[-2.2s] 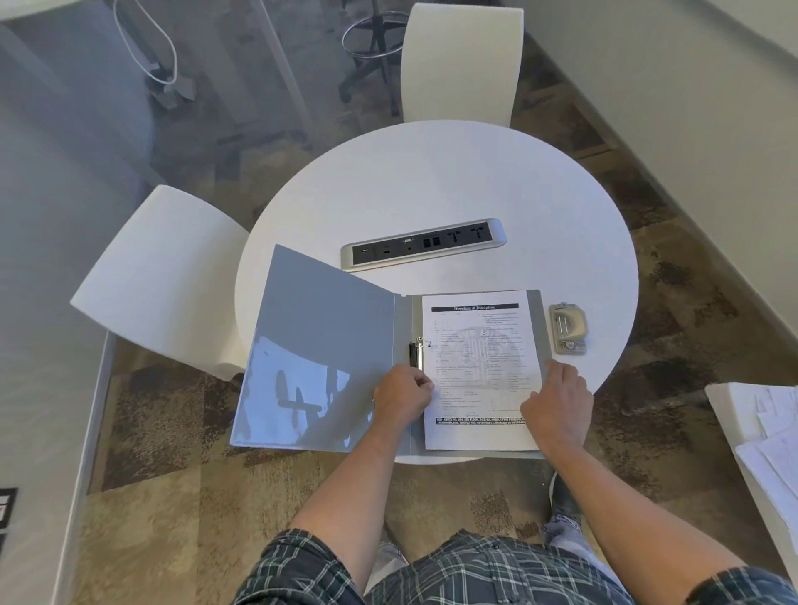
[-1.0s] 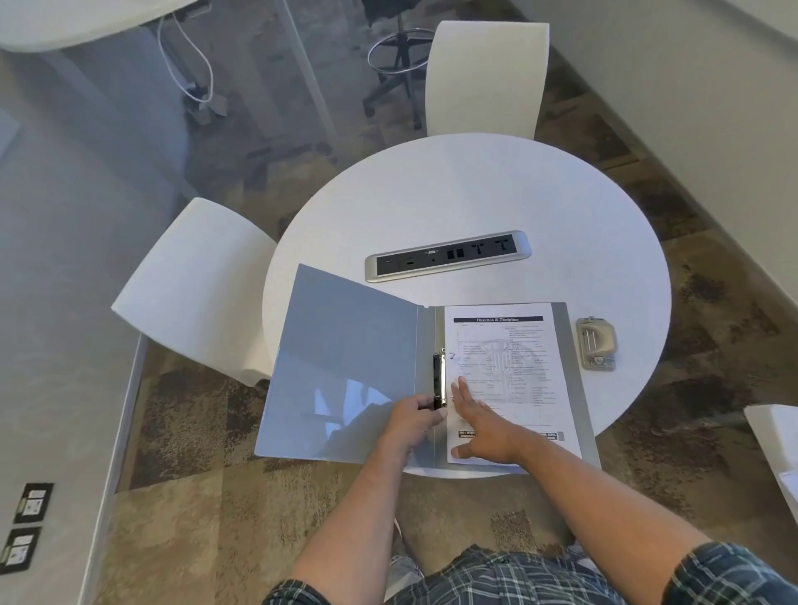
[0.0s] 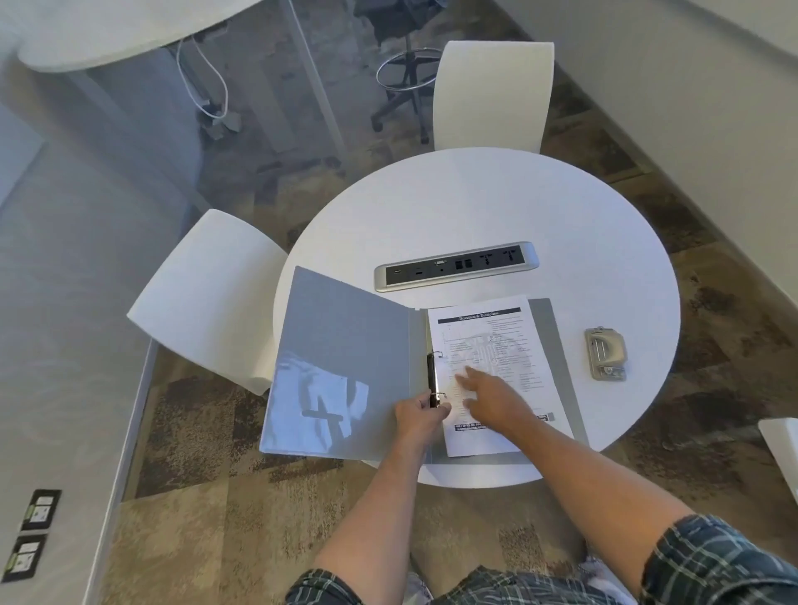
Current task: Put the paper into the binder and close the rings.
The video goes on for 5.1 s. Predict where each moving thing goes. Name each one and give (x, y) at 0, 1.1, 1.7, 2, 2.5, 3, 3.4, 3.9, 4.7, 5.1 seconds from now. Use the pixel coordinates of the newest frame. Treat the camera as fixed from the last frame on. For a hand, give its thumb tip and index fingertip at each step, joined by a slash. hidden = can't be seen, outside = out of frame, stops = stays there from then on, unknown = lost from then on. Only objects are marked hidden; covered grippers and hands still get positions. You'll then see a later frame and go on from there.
stack of printed paper sheets: (494, 375) (473, 374) (481, 373) (460, 374) (433, 378) (399, 378) (388, 376) (384, 378) stops
left hand: (450, 411)/(445, 392) (501, 377)/(506, 389) (480, 375)/(483, 386) (367, 366)/(373, 362) (369, 384)/(365, 368) (431, 354)/(434, 364) (346, 371)/(340, 386) (337, 369)/(331, 366) (360, 388)/(336, 396) (346, 386)/(336, 401)
right hand: (469, 402)/(459, 374) (514, 381)/(507, 387) (502, 387)/(510, 374) (534, 382)/(535, 396) (504, 375)/(516, 389) (434, 378)/(425, 376) (435, 384)/(434, 362) (423, 422)/(428, 375) (426, 422)/(430, 377) (430, 425)/(432, 379)

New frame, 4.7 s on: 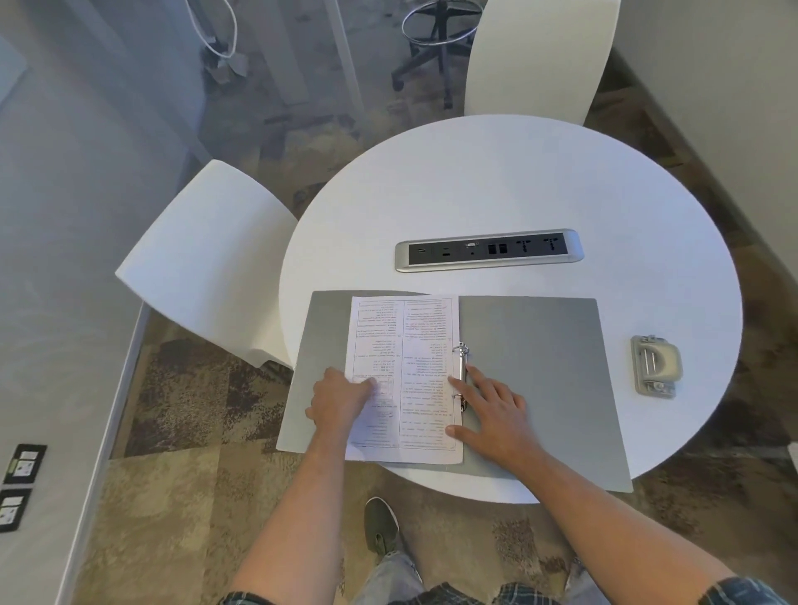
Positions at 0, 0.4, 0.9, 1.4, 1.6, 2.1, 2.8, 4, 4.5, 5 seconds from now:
stack of printed paper sheets: (404, 378) (400, 376) (435, 356) (505, 370) (513, 374) (532, 379) stops
left hand: (375, 379)/(347, 385) (360, 377)/(348, 393) (443, 358)/(454, 354) (492, 389)/(486, 368) (469, 393)/(455, 355) (469, 387)/(461, 382) (480, 391)/(463, 394) (459, 386)/(456, 379) (461, 376)/(453, 378) (455, 377)/(452, 370)
right hand: (448, 425)/(454, 374) (452, 428)/(456, 376) (465, 369)/(452, 357) (520, 372)/(513, 359) (554, 381)/(548, 373) (576, 378)/(577, 368) (525, 381)/(545, 332) (468, 429)/(467, 371) (471, 430)/(471, 363) (471, 429)/(470, 362)

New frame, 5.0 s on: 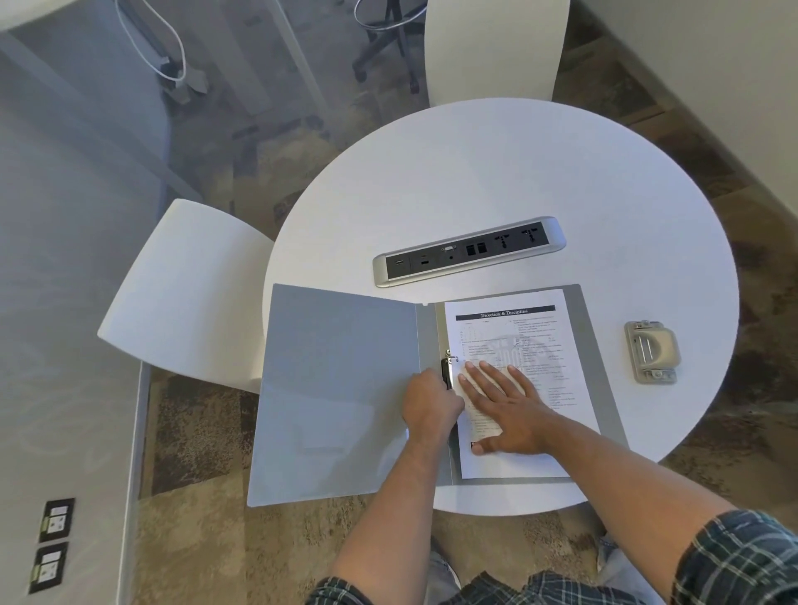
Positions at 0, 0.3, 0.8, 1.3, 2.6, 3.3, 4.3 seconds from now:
left hand: (448, 394)/(445, 386) (450, 392)/(444, 381) (457, 387)/(457, 383) (466, 392)/(456, 387) (444, 401)/(443, 406) (452, 411)/(452, 405) (448, 419)/(441, 425)
right hand: (471, 445)/(461, 375) (470, 444)/(460, 376) (471, 446)/(460, 376) (470, 446)/(462, 376) (469, 445)/(462, 373) (462, 402)/(451, 355) (484, 427)/(442, 393)

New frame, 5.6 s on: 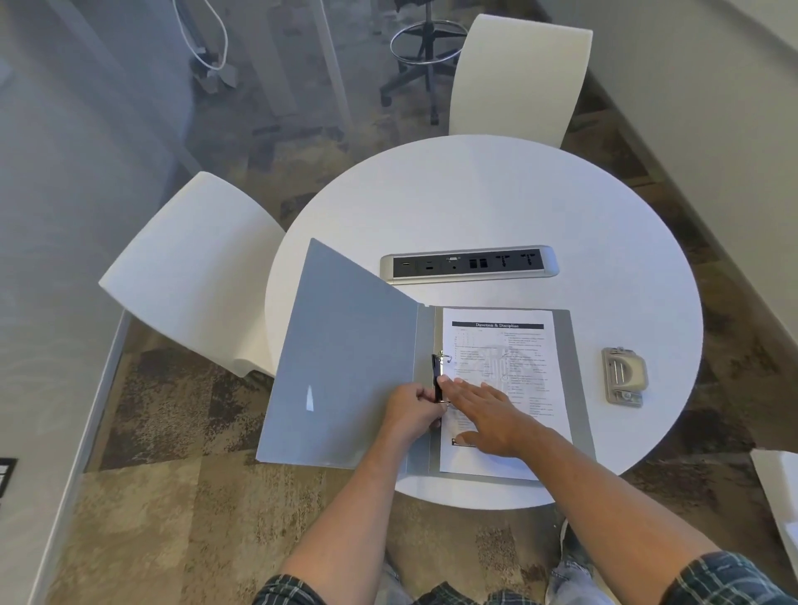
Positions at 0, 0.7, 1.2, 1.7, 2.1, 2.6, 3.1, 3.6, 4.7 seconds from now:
grey ring binder: (425, 384) (424, 387) (426, 386) (428, 383) (427, 382) (430, 381) (429, 380) (427, 382) (496, 373)
left hand: (446, 413)/(441, 407) (464, 409)/(446, 407) (459, 404)/(445, 409) (453, 401)/(451, 409) (455, 399)/(455, 408) (457, 411)/(444, 399) (432, 408)/(443, 406) (436, 404)/(442, 406) (471, 423)/(465, 379)
right hand: (455, 436)/(442, 377) (462, 430)/(440, 378) (449, 382)/(452, 384) (457, 361)/(459, 373) (471, 357)/(470, 357) (453, 385)/(458, 356) (448, 426)/(457, 384) (449, 407)/(455, 365) (543, 333)/(523, 353)

